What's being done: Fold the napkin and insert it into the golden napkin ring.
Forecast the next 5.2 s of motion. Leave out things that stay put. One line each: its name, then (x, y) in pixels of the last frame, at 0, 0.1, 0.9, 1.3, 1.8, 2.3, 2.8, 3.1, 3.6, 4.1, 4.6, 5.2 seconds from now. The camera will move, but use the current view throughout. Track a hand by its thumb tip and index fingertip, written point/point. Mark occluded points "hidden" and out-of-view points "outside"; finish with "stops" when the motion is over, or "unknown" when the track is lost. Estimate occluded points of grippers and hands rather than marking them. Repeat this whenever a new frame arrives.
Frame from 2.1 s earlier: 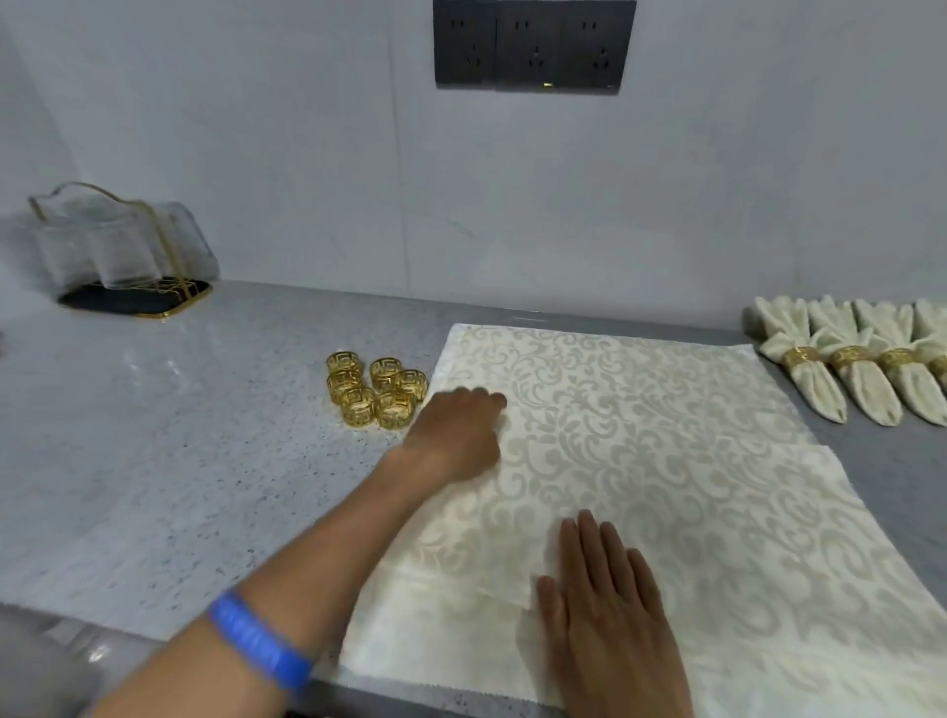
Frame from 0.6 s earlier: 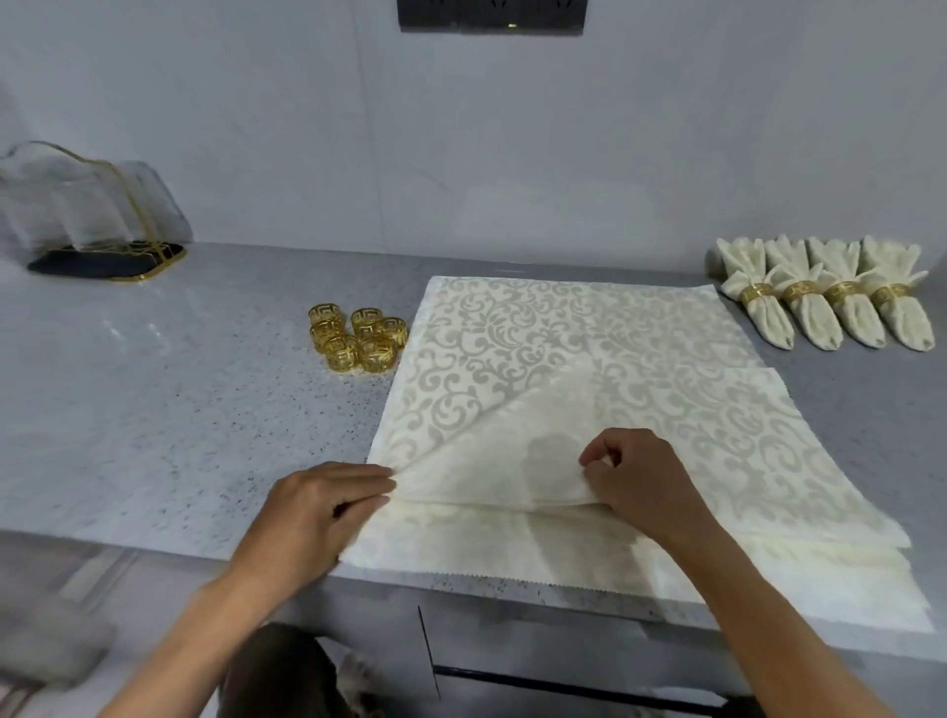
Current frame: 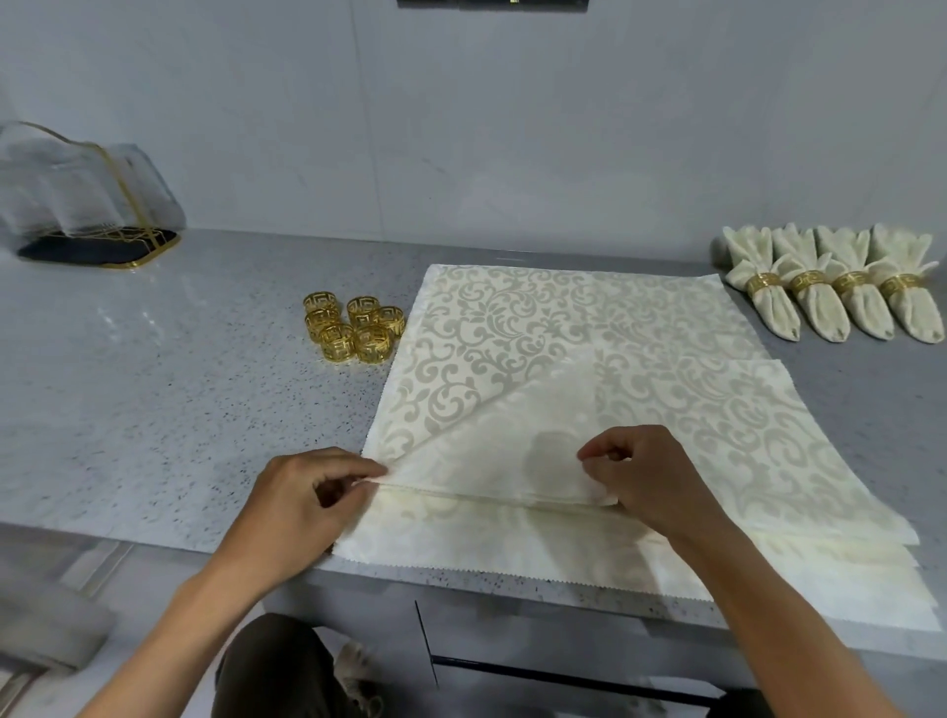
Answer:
cream patterned napkin: (621, 426) (620, 428) (622, 435) (611, 443) (613, 440) (609, 437) (604, 442) (600, 444) (627, 464) (613, 474) (640, 460) (648, 448)
left hand: (372, 491)/(388, 475) (372, 493)/(387, 478) (530, 434)/(531, 385) (546, 459)/(528, 391) (554, 458)/(535, 388) (611, 486)/(609, 424) (613, 518)/(613, 528) (565, 535)/(591, 531) (603, 596)/(637, 584) (483, 444)/(535, 439) (515, 450)/(506, 455) (546, 412)/(533, 412)
right hand: (592, 466)/(576, 460) (590, 469)/(575, 465) (585, 479)/(583, 489) (544, 384)/(555, 353) (750, 384)/(755, 364) (644, 495)/(639, 474) (641, 403)/(637, 365) (629, 402)/(643, 365) (815, 465)/(818, 454) (629, 519)/(628, 542) (631, 525)/(636, 553) (624, 504)/(625, 499)

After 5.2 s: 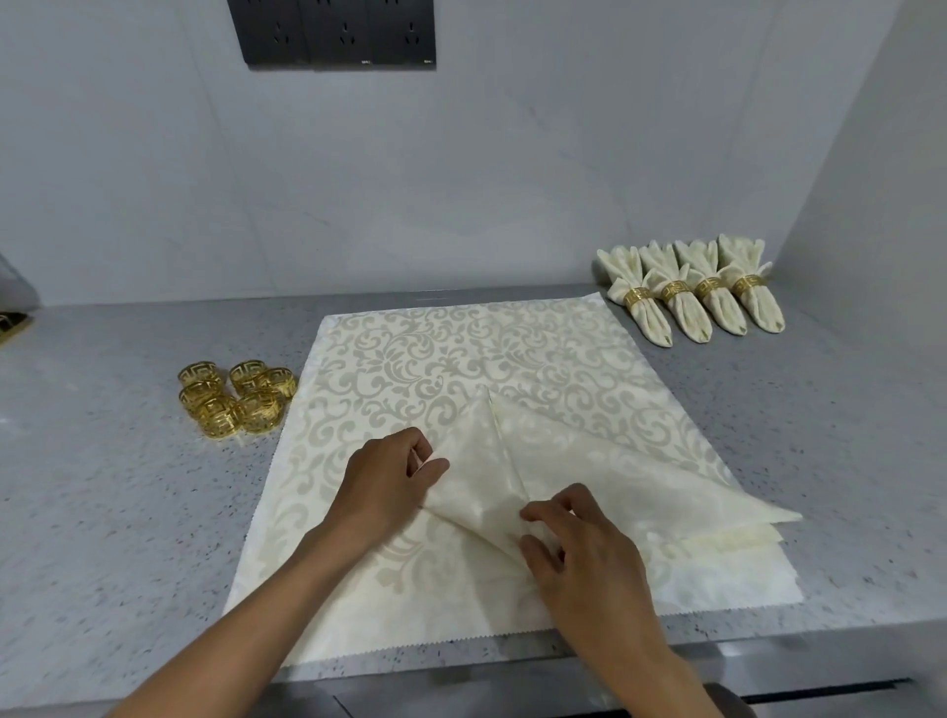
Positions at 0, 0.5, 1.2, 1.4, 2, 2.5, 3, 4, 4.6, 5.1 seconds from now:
cream patterned napkin: (540, 477) (542, 479) (550, 488) (545, 495) (507, 464) (486, 466) (490, 468) (518, 509) (526, 515) (530, 507)
left hand: (443, 456)/(429, 458) (483, 438)/(481, 405) (542, 556)/(541, 547) (513, 553)/(527, 553) (532, 550)/(518, 571) (519, 562)/(515, 574) (519, 559)/(517, 569) (491, 567)/(489, 522) (502, 492)/(504, 442) (517, 550)/(515, 498)
right hand: (522, 539)/(521, 534) (528, 550)/(529, 566) (688, 508)/(715, 509) (716, 549)/(696, 509) (527, 396)/(563, 406) (504, 397)/(505, 399) (529, 409)/(521, 415) (545, 511)/(548, 491) (538, 476)/(551, 424) (584, 540)/(589, 556)

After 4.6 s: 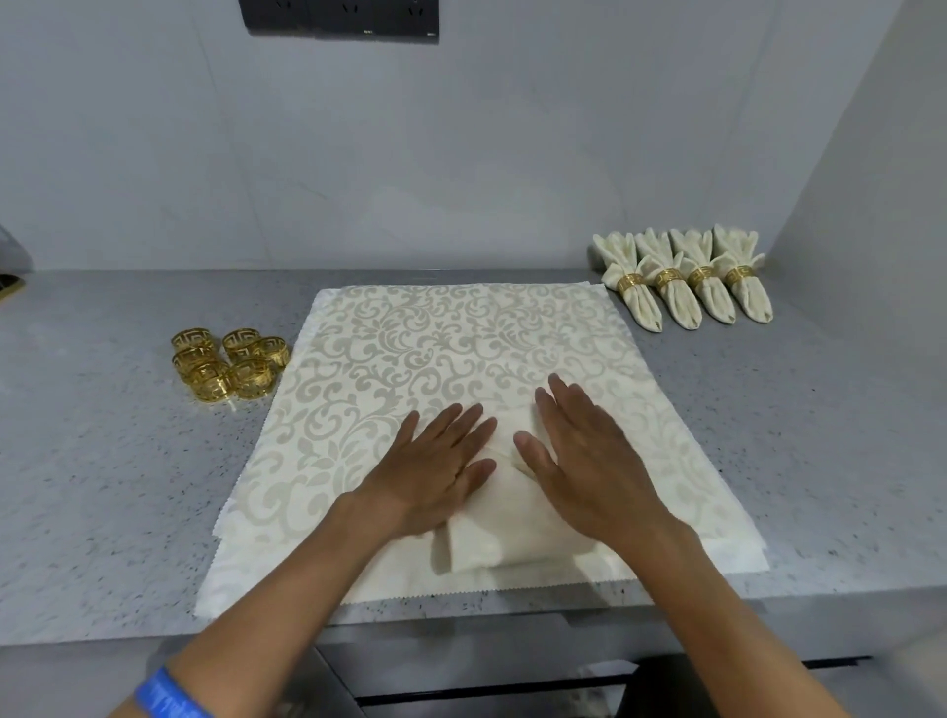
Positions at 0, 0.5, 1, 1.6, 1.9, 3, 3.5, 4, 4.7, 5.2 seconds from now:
cream patterned napkin: (511, 486) (514, 476) (514, 482) (528, 461) (526, 461) (489, 520) (476, 510) (481, 502) (520, 510) (498, 522)
left hand: (488, 463)/(492, 416) (499, 514)/(500, 468) (467, 563)/(487, 520) (476, 465)/(477, 450) (475, 470)/(493, 473) (475, 507)/(470, 486) (482, 525)/(466, 510) (472, 507)/(477, 512) (511, 517)/(503, 506) (473, 519)/(476, 510)
right hand: (523, 446)/(538, 399) (564, 508)/(569, 524) (564, 513)/(568, 525) (574, 491)/(575, 497) (570, 517)/(575, 517) (556, 560)/(520, 546) (492, 480)/(497, 455) (418, 621)/(412, 588) (581, 500)/(568, 481) (552, 513)/(532, 506)

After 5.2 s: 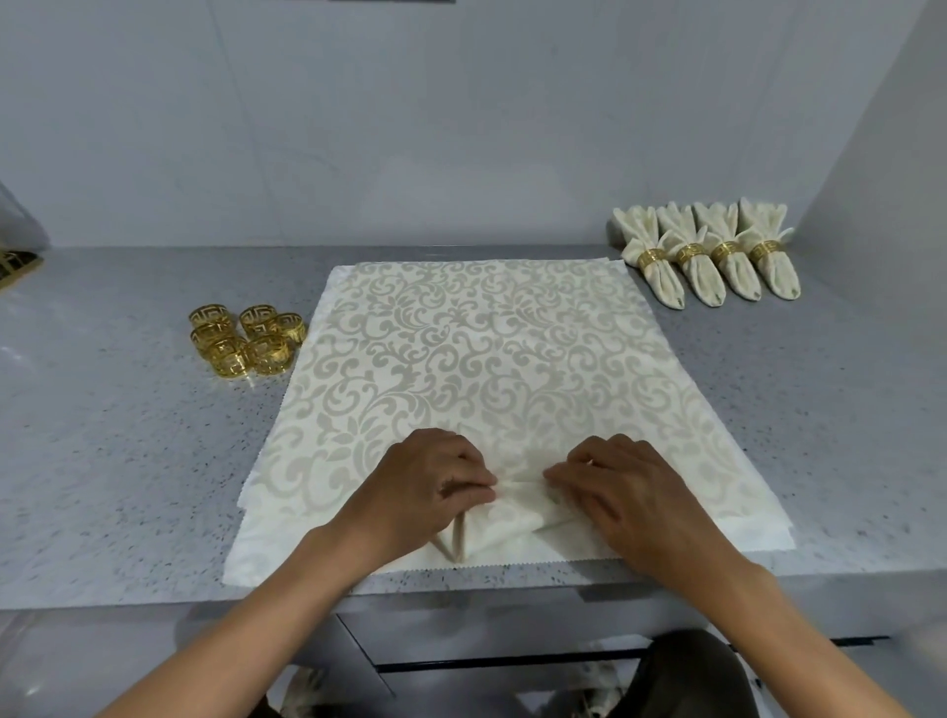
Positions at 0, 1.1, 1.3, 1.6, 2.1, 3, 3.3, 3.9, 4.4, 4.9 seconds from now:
cream patterned napkin: (518, 496) (519, 477) (496, 471) (487, 464) (541, 471) (522, 446) (519, 425) (541, 429) (559, 431) (533, 436)
left hand: (494, 493)/(496, 484) (480, 505)/(464, 504) (501, 444)/(483, 436) (497, 450)/(494, 449) (527, 473)/(519, 413) (498, 451)/(491, 454) (486, 415)/(476, 399) (514, 447)/(508, 438) (479, 439)/(474, 454) (504, 433)/(507, 431)
right hand: (573, 487)/(552, 481) (586, 491)/(559, 466) (592, 422)/(578, 415) (536, 438)/(527, 397) (578, 440)/(583, 392) (574, 448)/(553, 434) (575, 422)/(577, 420) (606, 432)/(610, 447) (488, 398)/(479, 392) (572, 402)/(576, 372)

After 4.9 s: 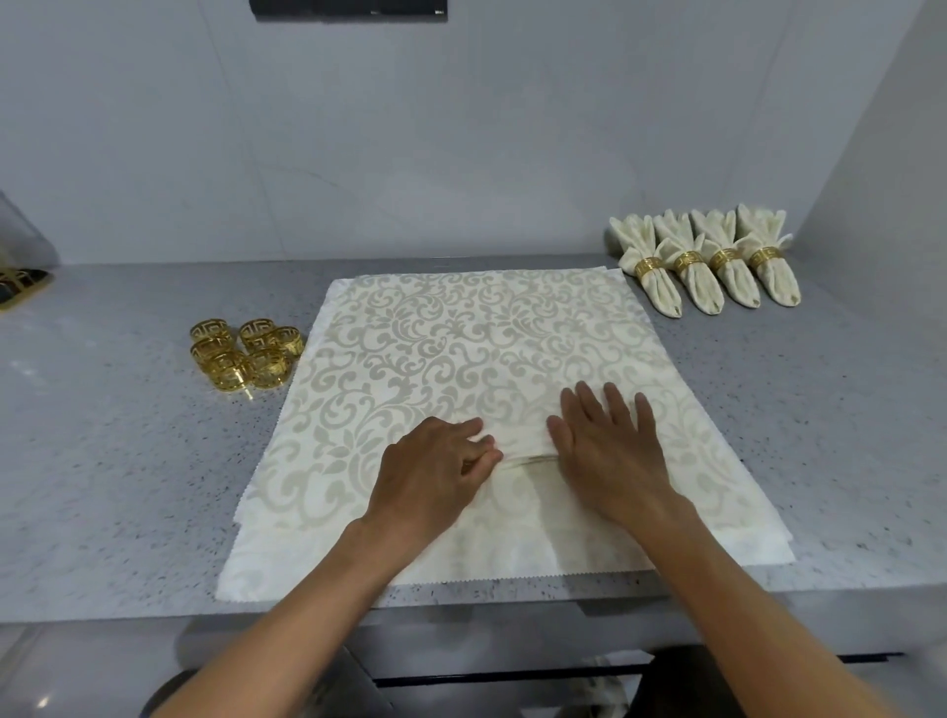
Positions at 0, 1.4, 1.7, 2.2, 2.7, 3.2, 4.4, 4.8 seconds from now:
cream patterned napkin: (525, 447) (523, 443) (530, 442) (523, 436) (519, 445) (507, 448) (517, 462) (506, 454)
golden napkin ring: (268, 369) (507, 419) (628, 400) (558, 430) (538, 445) (529, 449) (513, 447) (506, 439)
left hand: (495, 445)/(499, 442) (485, 481)/(498, 460) (509, 454)/(507, 424) (503, 450)/(500, 424) (502, 441)/(503, 439) (483, 448)/(495, 427) (513, 467)/(500, 381) (492, 464)/(482, 414)
right hand: (564, 412)/(570, 382) (495, 446)/(487, 398) (615, 427)/(615, 380) (543, 458)/(549, 412) (547, 470)/(532, 419) (559, 457)/(549, 450) (540, 462)/(523, 387) (524, 462)/(532, 413)

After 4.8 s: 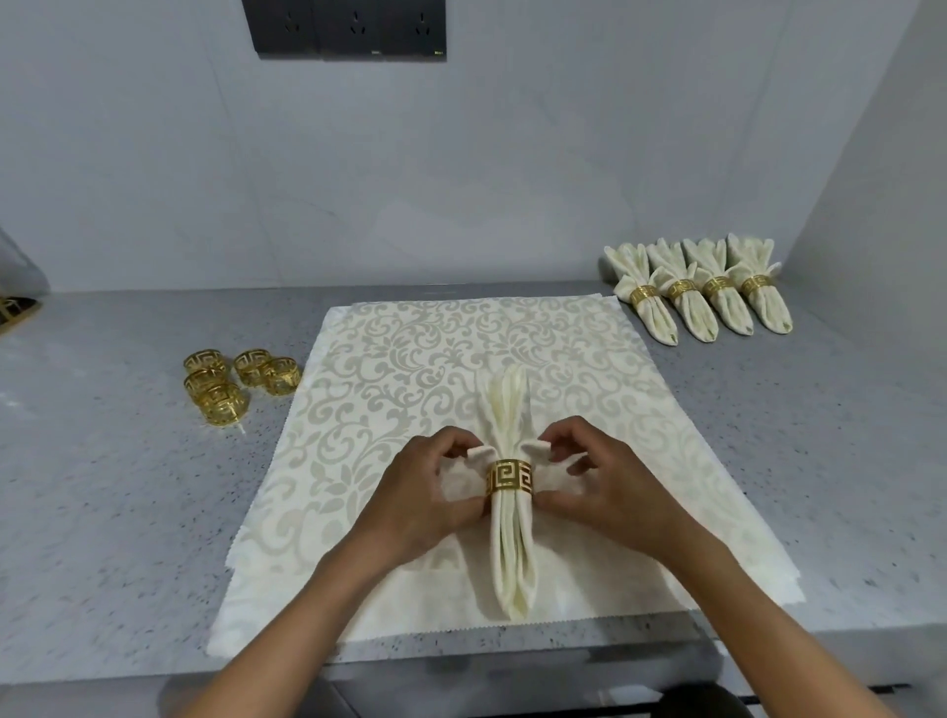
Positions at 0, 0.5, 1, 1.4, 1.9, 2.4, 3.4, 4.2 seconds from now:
cream patterned napkin: (511, 491) (514, 480) (517, 480) (515, 476) (532, 443) (825, 276) (807, 290) (807, 290)
golden napkin ring: (511, 477) (512, 467) (514, 467) (514, 467) (540, 456) (835, 287) (804, 289) (804, 289)
cream patterned napkin: (471, 415) (471, 415) (471, 415) (471, 415) (471, 415) (471, 415) (471, 415) (466, 452)
left hand: (497, 502)/(485, 450) (501, 486)/(507, 484) (475, 384)/(495, 358) (442, 460)/(431, 436) (514, 494)/(524, 486) (638, 338)/(643, 338) (614, 340)/(620, 328) (433, 560)/(438, 572)
right hand: (529, 500)/(536, 448) (542, 487)/(527, 493) (531, 384)/(517, 361) (579, 429)/(599, 404) (552, 459)/(573, 488) (850, 299)/(857, 316) (683, 397)/(677, 401) (566, 609)/(548, 548)

